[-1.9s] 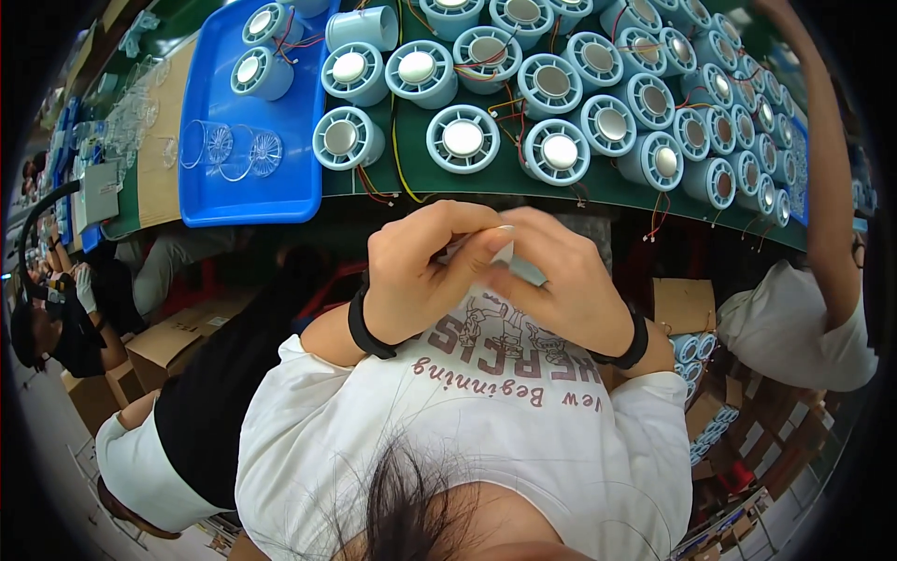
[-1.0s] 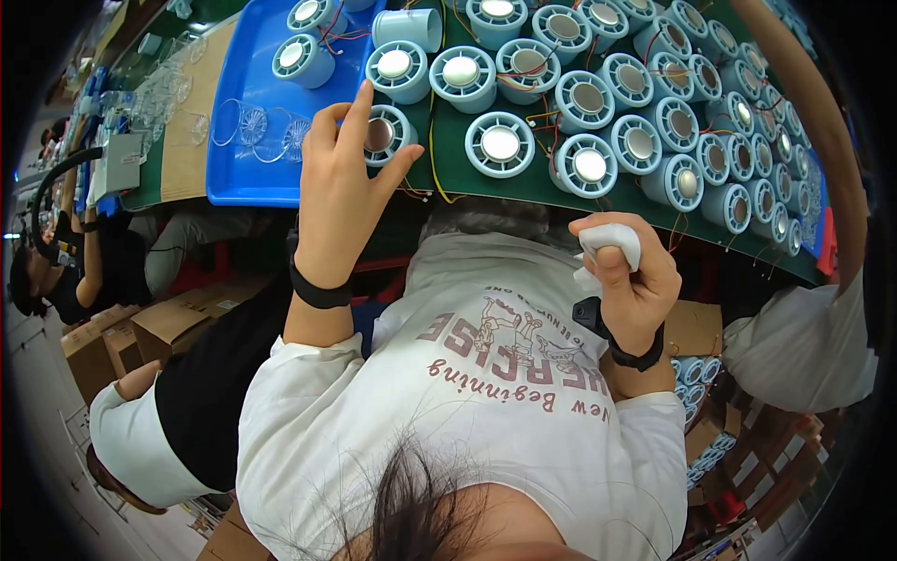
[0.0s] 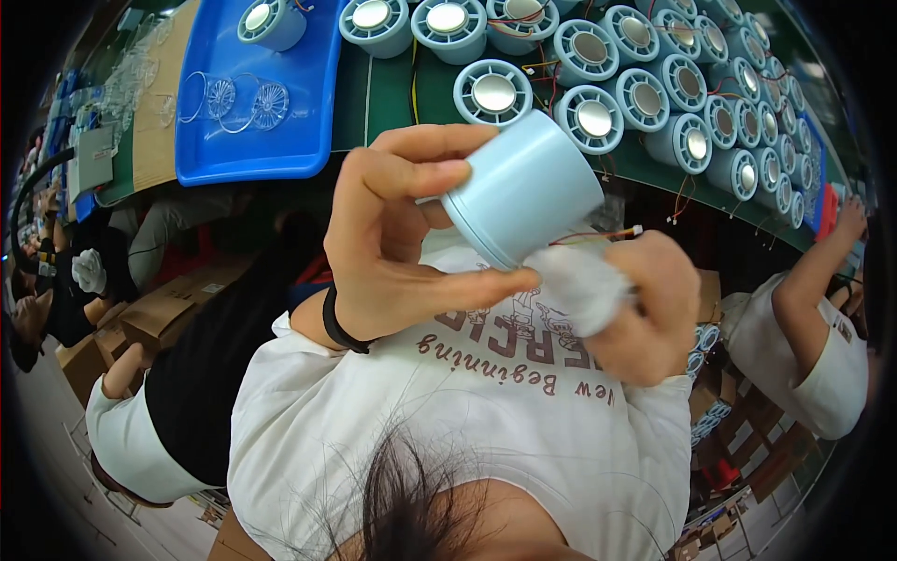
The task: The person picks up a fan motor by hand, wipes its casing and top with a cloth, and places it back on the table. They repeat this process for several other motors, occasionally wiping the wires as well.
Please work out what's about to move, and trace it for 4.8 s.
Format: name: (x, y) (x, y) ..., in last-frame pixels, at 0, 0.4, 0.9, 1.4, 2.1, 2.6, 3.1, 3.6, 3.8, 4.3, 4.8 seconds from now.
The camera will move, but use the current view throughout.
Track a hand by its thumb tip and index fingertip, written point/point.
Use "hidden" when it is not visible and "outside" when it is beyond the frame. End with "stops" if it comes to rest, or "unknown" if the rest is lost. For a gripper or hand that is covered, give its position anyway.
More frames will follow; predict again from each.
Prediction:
white wiping cloth: (577, 285) (646, 205) (665, 227) (575, 266) (582, 209) (598, 252) (609, 221) (602, 195) (618, 145) (588, 256) (609, 218)
light blue fan motor: (523, 188) (552, 203) (566, 198) (567, 192) (543, 174) (550, 190) (559, 183) (543, 174) (545, 211) (539, 196) (532, 193)
left hand: (516, 302)/(466, 178) (534, 241)/(544, 281) (546, 298)/(532, 122) (511, 227)/(521, 135) (522, 242)/(509, 132) (521, 239)/(517, 141) (528, 252)/(522, 147) (526, 234)/(521, 140) (520, 238)/(511, 150) (523, 250)/(508, 149) (522, 245)/(509, 145)
right hand: (619, 238)/(619, 214) (624, 222)/(641, 204) (603, 246)/(623, 208) (600, 249)/(587, 199) (602, 228)/(595, 161) (619, 251)/(611, 195) (622, 244)/(611, 177) (603, 247)/(595, 174) (628, 207)/(624, 139) (605, 265)/(584, 205) (602, 260)/(586, 185)

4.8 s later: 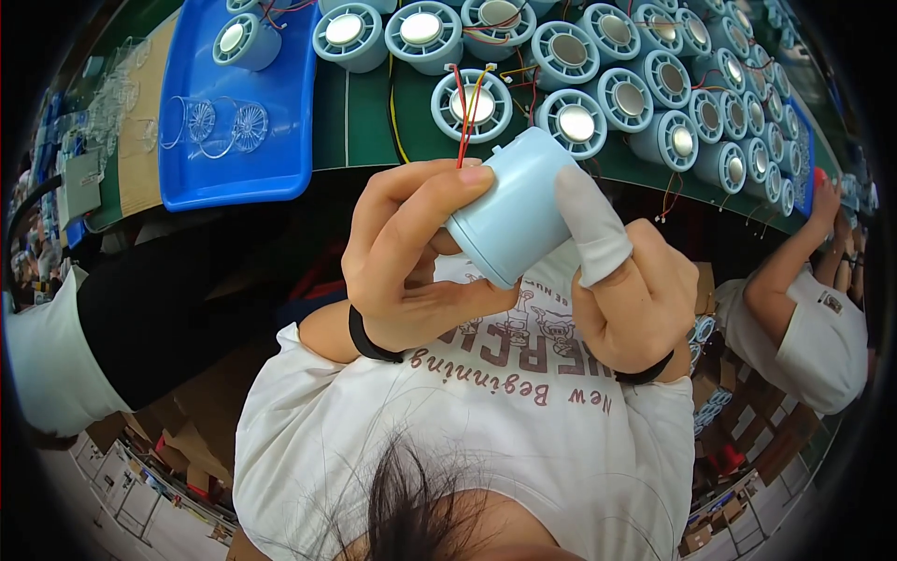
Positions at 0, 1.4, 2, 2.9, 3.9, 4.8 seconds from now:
white wiping cloth: (593, 224) (807, 205) (811, 147) (795, 39) hidden hidden
light blue fan motor: (513, 206) (265, 187) (251, 129) stops
light blue fan motor: hidden hidden (755, 6) (749, 21) (412, 82) (352, 126)
left hand: (508, 256)/(485, 162) (305, 214)/(220, 168) (257, 137)/(206, 112) (462, 168)/(500, 96) (432, 148)/(304, 110) (339, 182)/(351, 37)
right hand: (589, 265)/(567, 195) (833, 166)/(825, 150) unknown

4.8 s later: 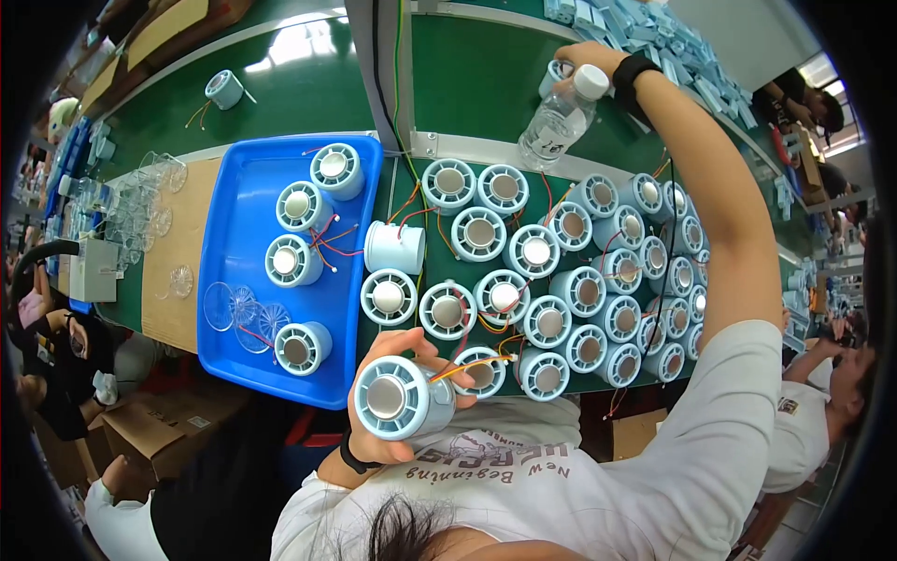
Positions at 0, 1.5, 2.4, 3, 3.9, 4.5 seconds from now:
white wiping cloth: hidden (683, 471) (636, 501) (615, 512) hidden hidden
light blue fan motor: (402, 397) (580, 462) (601, 462) (600, 478) (595, 509) hidden
light blue fan motor: (556, 77) (646, 491) (614, 500) (638, 509) hidden hidden
left hand: (413, 458)/(397, 317) (593, 499)/(625, 430) (627, 484)/(614, 426) (617, 500)/(627, 419) (604, 464)/(630, 426) (585, 478)/(606, 456)
right hand: (557, 88)/(552, 55) (621, 516)/(664, 431) (600, 500)/(620, 499) (605, 498)/(638, 478) (591, 507)/(607, 506) (704, 500)/(709, 495)

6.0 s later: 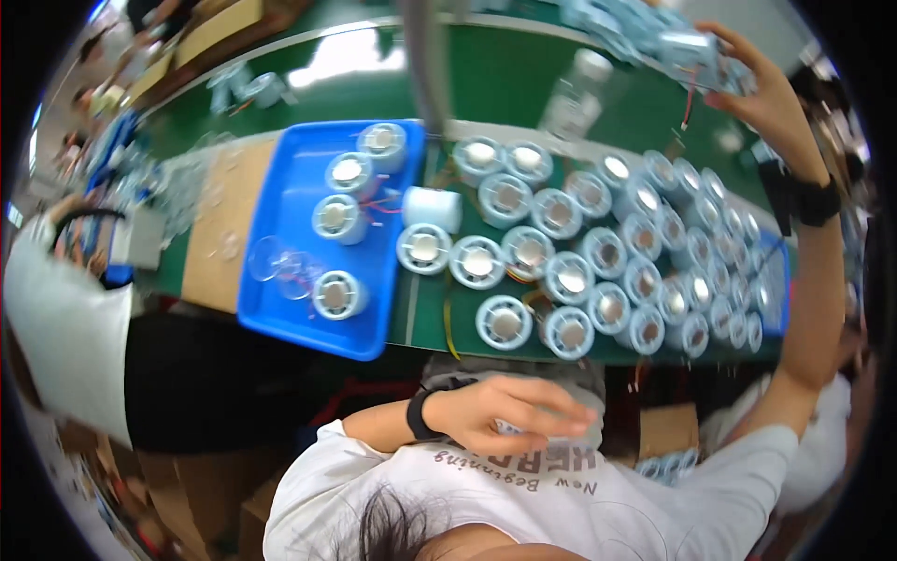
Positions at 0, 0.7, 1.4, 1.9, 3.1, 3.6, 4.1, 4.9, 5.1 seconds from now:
white wiping cloth: hidden (708, 436) (699, 428) (715, 416) (646, 426) (659, 430) (640, 400) (657, 421) (663, 420)
light blue fan motor: (690, 56) (651, 403) (639, 422) (627, 412) (644, 402) (662, 416) (645, 385) (678, 395) (677, 394)
clear plastic cover: (684, 56) (645, 409) (636, 427) (630, 421) (642, 408) (660, 420) (642, 389) hidden hidden
left hand: (541, 439)/(575, 433) (620, 444)/(647, 374) (625, 406)/(639, 404) (626, 419)/(627, 351) (653, 418)/(657, 368) (676, 411)/(674, 415) (663, 389)/(656, 392) (696, 406)/(679, 403) (693, 414)/(669, 415)
right hand: (722, 106)/(706, 35) (668, 457)/(694, 376) (672, 434)/(674, 380) (682, 438)/(704, 417) (640, 431)/(648, 416) (663, 436)/(670, 429) (648, 403)/(650, 399) (668, 418)/(669, 396) (668, 417)/(667, 395)

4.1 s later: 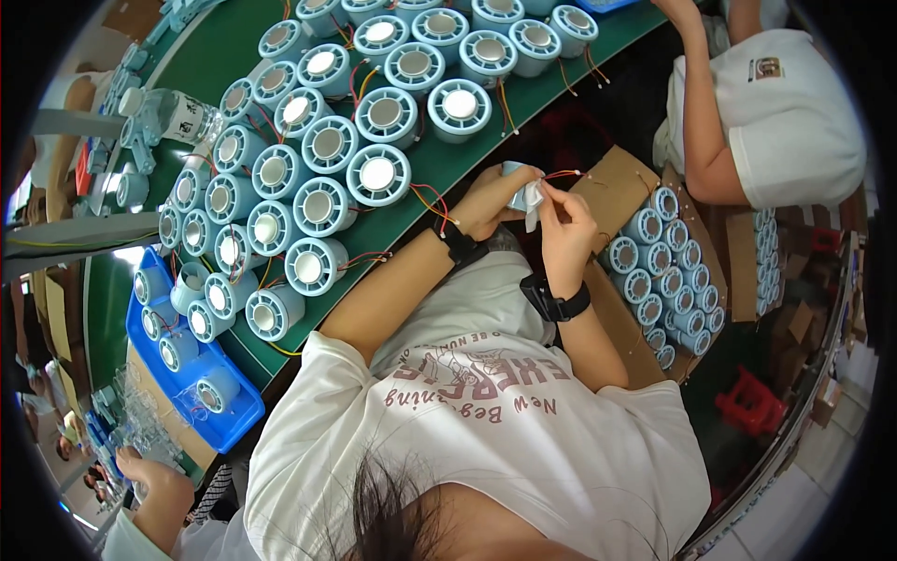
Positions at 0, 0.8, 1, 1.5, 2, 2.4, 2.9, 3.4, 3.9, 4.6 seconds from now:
white wiping cloth: (528, 202) (557, 211) (562, 205) (566, 197) (625, 238) (503, 300) (345, 355) (293, 337) (171, 384) (170, 302)
light blue fan motor: (517, 185) (541, 172) (544, 170) (548, 155) (538, 221) (463, 298) (314, 380) (251, 358) (176, 417) (194, 367)
clear plastic cover: (516, 192) hidden hidden hidden (535, 234) (459, 301) (341, 377) hidden hidden hidden
left hand: (537, 172)/(539, 178) (571, 164)/(559, 173) (580, 174)/(565, 193) (576, 162)/(572, 181) (574, 237)/(557, 211) (484, 315)/(448, 265) (385, 388)/(327, 363) (277, 369)/(287, 364) (271, 348)/(272, 335) (334, 335)/(338, 325)
right hand: (539, 198)/(539, 190) (564, 200)/(547, 174) (560, 199)/(542, 176) (558, 194)/(549, 171) (644, 222)/(626, 204) (470, 341)/(452, 253) (347, 390)/(311, 323) (267, 349)/(235, 293) (185, 403)/(153, 370) (149, 306)/(133, 319)

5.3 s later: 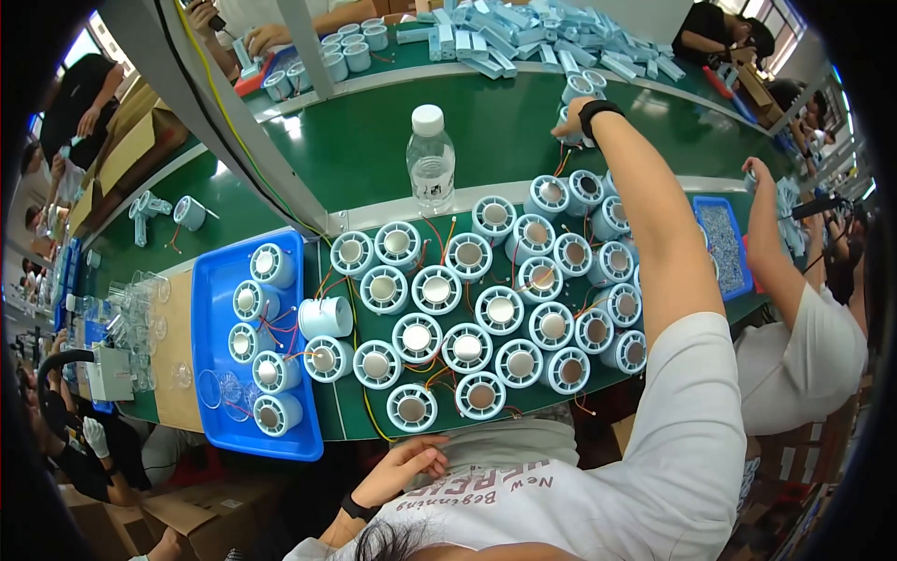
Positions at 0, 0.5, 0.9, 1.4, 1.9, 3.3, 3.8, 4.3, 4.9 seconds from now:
white wiping cloth: (545, 241) (652, 190) (576, 430) (516, 472) (415, 502) (427, 179) hidden hidden (541, 454)
light blue fan motor: (572, 126) (591, 168) (511, 467) (413, 497) (401, 501) (353, 403) (343, 403) stops
light blue fan motor: (189, 213) (189, 213) (189, 213) hidden hidden hidden hidden (371, 116) (512, 389)
left hand: (436, 454)/(448, 442) (452, 507)/(486, 473) (464, 463)/(511, 429) (389, 510)/(427, 434) (369, 497)/(397, 418) (392, 403)/(327, 389) (388, 405)/(317, 404) (382, 423)/(316, 413) (488, 494)/(440, 472)
right hand: (557, 128)/(579, 118) (605, 193)/(593, 128) (547, 483)/(491, 407) (478, 454)/(451, 404) (448, 528)/(409, 556) (331, 127)/(338, 135) (353, 157)/(347, 140) (362, 169)/(325, 116) (504, 498)/(487, 423)

